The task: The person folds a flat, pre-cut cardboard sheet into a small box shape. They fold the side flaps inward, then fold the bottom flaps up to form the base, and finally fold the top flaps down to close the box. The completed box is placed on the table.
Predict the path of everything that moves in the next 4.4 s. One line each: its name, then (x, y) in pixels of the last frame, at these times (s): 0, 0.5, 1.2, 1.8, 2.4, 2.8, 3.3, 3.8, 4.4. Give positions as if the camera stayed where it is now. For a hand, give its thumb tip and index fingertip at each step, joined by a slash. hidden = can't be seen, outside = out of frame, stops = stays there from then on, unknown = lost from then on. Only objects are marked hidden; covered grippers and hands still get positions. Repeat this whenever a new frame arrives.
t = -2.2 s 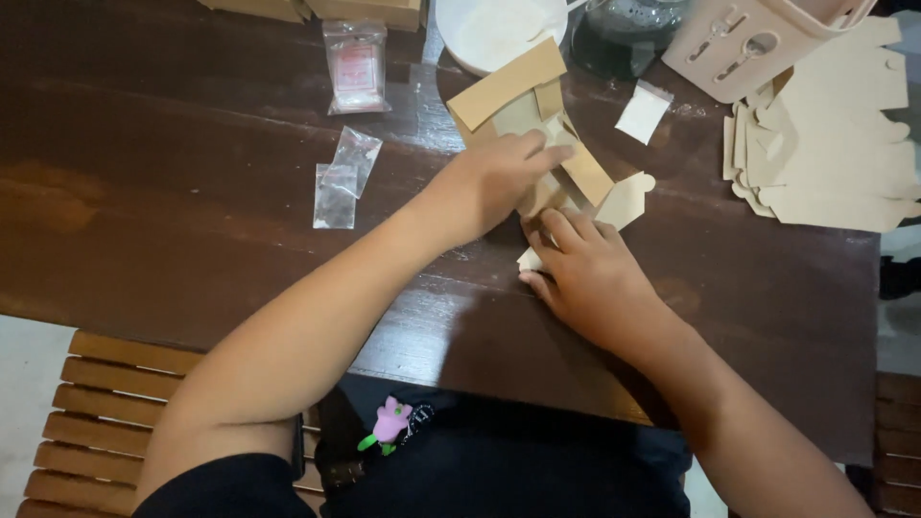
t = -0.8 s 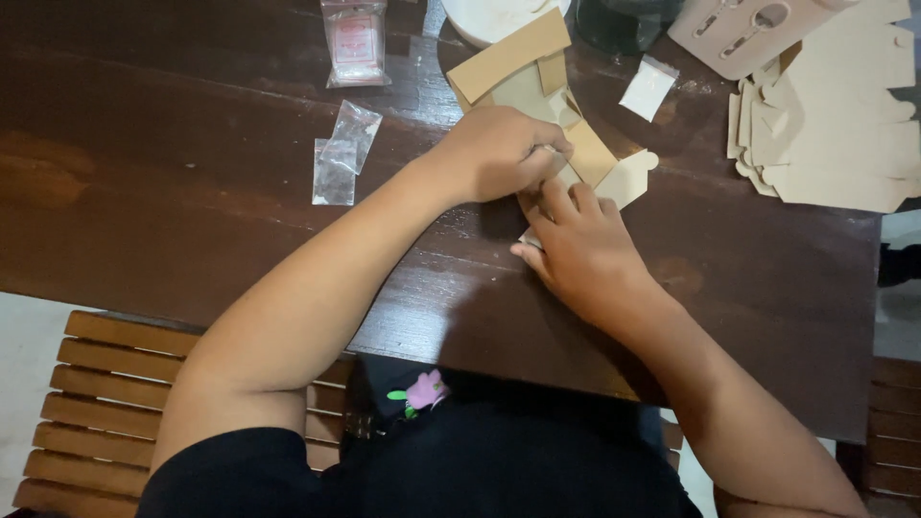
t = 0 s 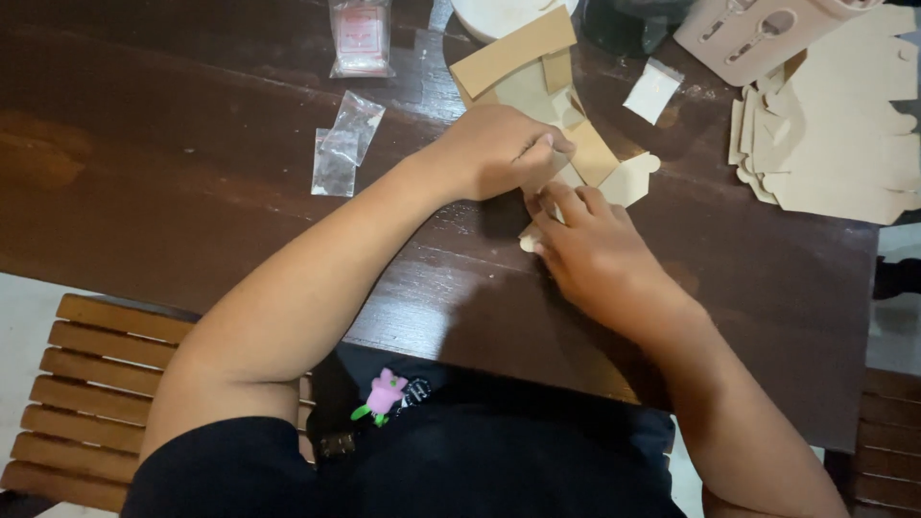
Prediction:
left hand: (551, 143)/(570, 152) (555, 144)/(566, 160) (549, 177)/(564, 154) (550, 213)/(566, 150) (550, 214)/(562, 152) (550, 211)/(560, 154) (557, 197)/(546, 159) (552, 200)/(551, 157) (554, 193)/(552, 156)
right hand: (539, 253)/(541, 228) (514, 243)/(524, 195) (529, 267)/(538, 217) (550, 221)/(569, 214) (555, 287)/(546, 241) (553, 284)/(550, 245) (539, 267)/(539, 227) (546, 293)/(549, 242) (535, 267)/(538, 219)

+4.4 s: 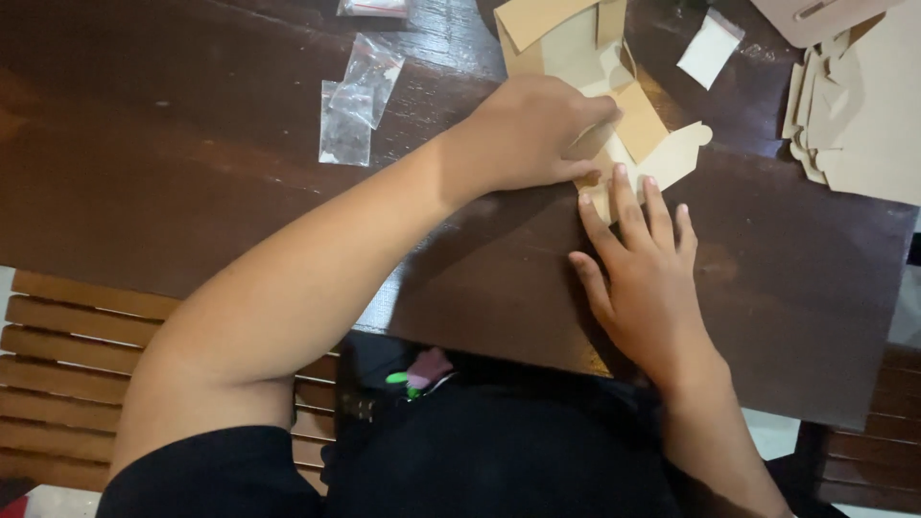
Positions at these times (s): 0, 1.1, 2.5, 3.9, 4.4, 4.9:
brown pre-cut cardboard box sheet: (600, 91) (603, 97) (601, 94) (599, 96) (592, 95) (577, 101)
left hand: (597, 170)/(598, 126) (593, 178)/(574, 138) (608, 165)/(627, 101) (617, 198)/(630, 105) (607, 202)/(625, 128) (578, 199)/(599, 167)
right hand: (577, 255)/(582, 200) (594, 265)/(586, 217) (598, 279)/(597, 228) (602, 274)/(601, 231) (714, 150)/(727, 117) (662, 185)/(680, 168)

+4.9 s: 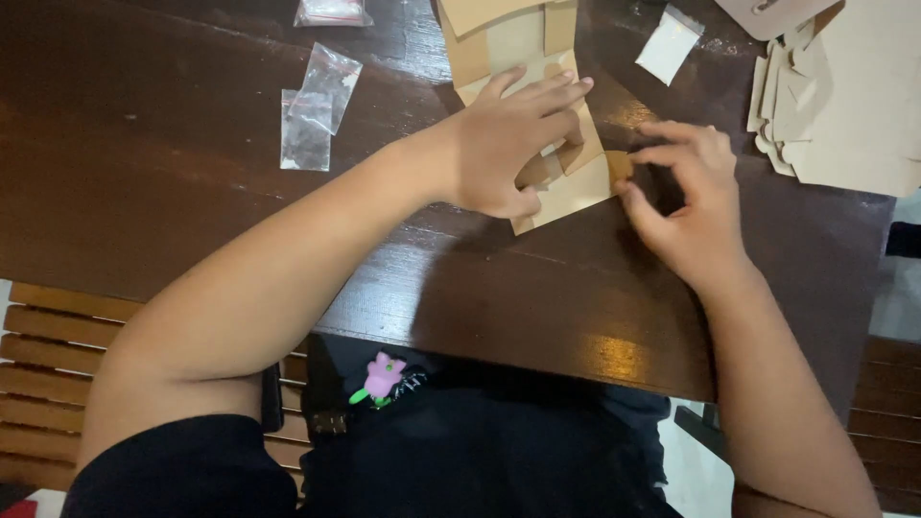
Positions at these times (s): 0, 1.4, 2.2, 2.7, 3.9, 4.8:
left hand: (535, 197)/(555, 165) (551, 195)/(588, 157) (556, 197)/(594, 155) (553, 195)/(597, 151) (547, 206)/(572, 162) (553, 197)/(600, 155)
right hand: (619, 181)/(635, 164) (639, 168)/(617, 177) (627, 191)/(624, 191) (618, 182)/(618, 179) (605, 235)/(611, 175) (600, 228)/(605, 162)

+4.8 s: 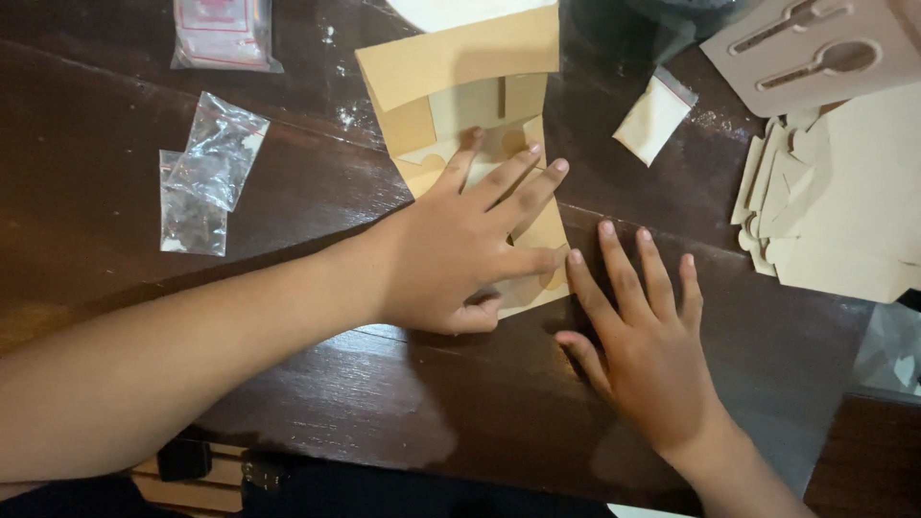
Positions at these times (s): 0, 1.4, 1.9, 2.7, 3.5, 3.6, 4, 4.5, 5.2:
small zip bag of white powder: (655, 117) (654, 163) (654, 177) (658, 174) stops
right hand: (557, 330)/(569, 256) (612, 249)/(635, 161) (587, 251)/(640, 154) (619, 248)/(647, 173) (620, 231)/(642, 147) (621, 233)/(639, 151) (632, 228)/(665, 140) (625, 221)/(649, 144) (629, 225)/(656, 145)

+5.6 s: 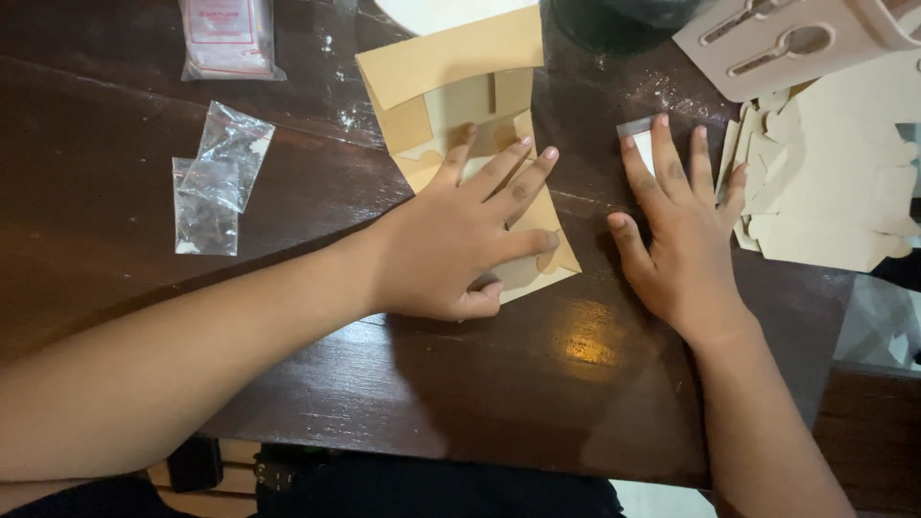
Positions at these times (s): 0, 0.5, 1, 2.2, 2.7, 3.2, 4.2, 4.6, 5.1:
brown pre-cut cardboard box sheet: (469, 155) (468, 153) (467, 152) (468, 158) (471, 180) (543, 349) (545, 300) (567, 312) (561, 295)
left hand: (501, 288)/(551, 239) (500, 285)/(548, 238) (500, 285)/(552, 237) (503, 283)/(540, 210) (499, 246)/(547, 214) (546, 339)/(585, 328) (485, 252)/(517, 166) (514, 238)/(551, 187) (513, 206)/(532, 199)
right hand: (614, 209)/(624, 139) (609, 214)/(617, 142) (616, 235)/(645, 159) (529, 343)/(561, 237) (558, 275)/(565, 240) (670, 253)/(635, 260) (625, 262)/(626, 245) (575, 286)/(664, 198) (680, 237)/(656, 224)

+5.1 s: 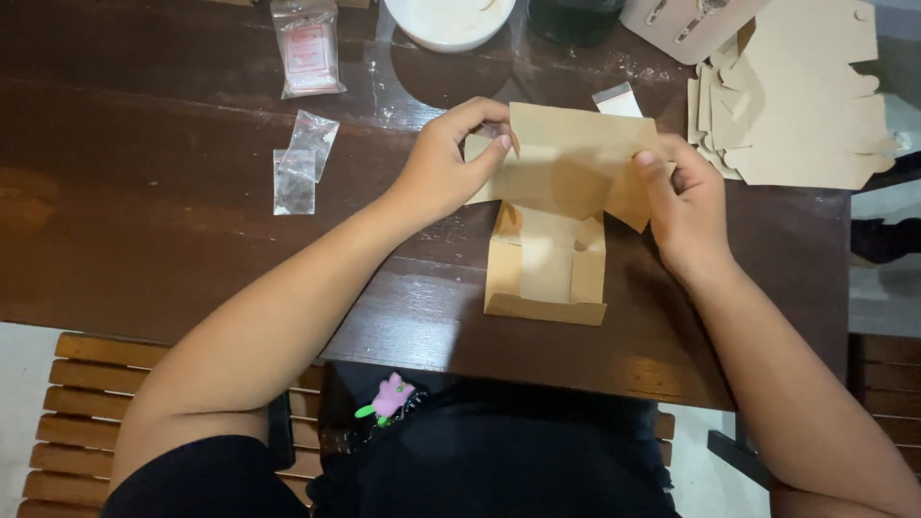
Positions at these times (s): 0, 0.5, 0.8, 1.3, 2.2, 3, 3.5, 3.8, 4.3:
brown pre-cut cardboard box sheet: (558, 210) (550, 212) (546, 216) (546, 231) (490, 233) (478, 220) stops
left hand: (509, 140)/(521, 131) (507, 137)/(509, 134) (508, 140)/(508, 139) (510, 163)/(510, 165) (498, 194)/(505, 173) (505, 249)/(533, 187) stops
right hand: (644, 148)/(626, 144) (626, 174)/(642, 165) (636, 168)/(622, 159) (636, 190)/(620, 179) (572, 215)/(576, 216) (547, 206)/(548, 204) (543, 216)/(544, 206) (532, 247)/(536, 238) (530, 237)/(542, 233)

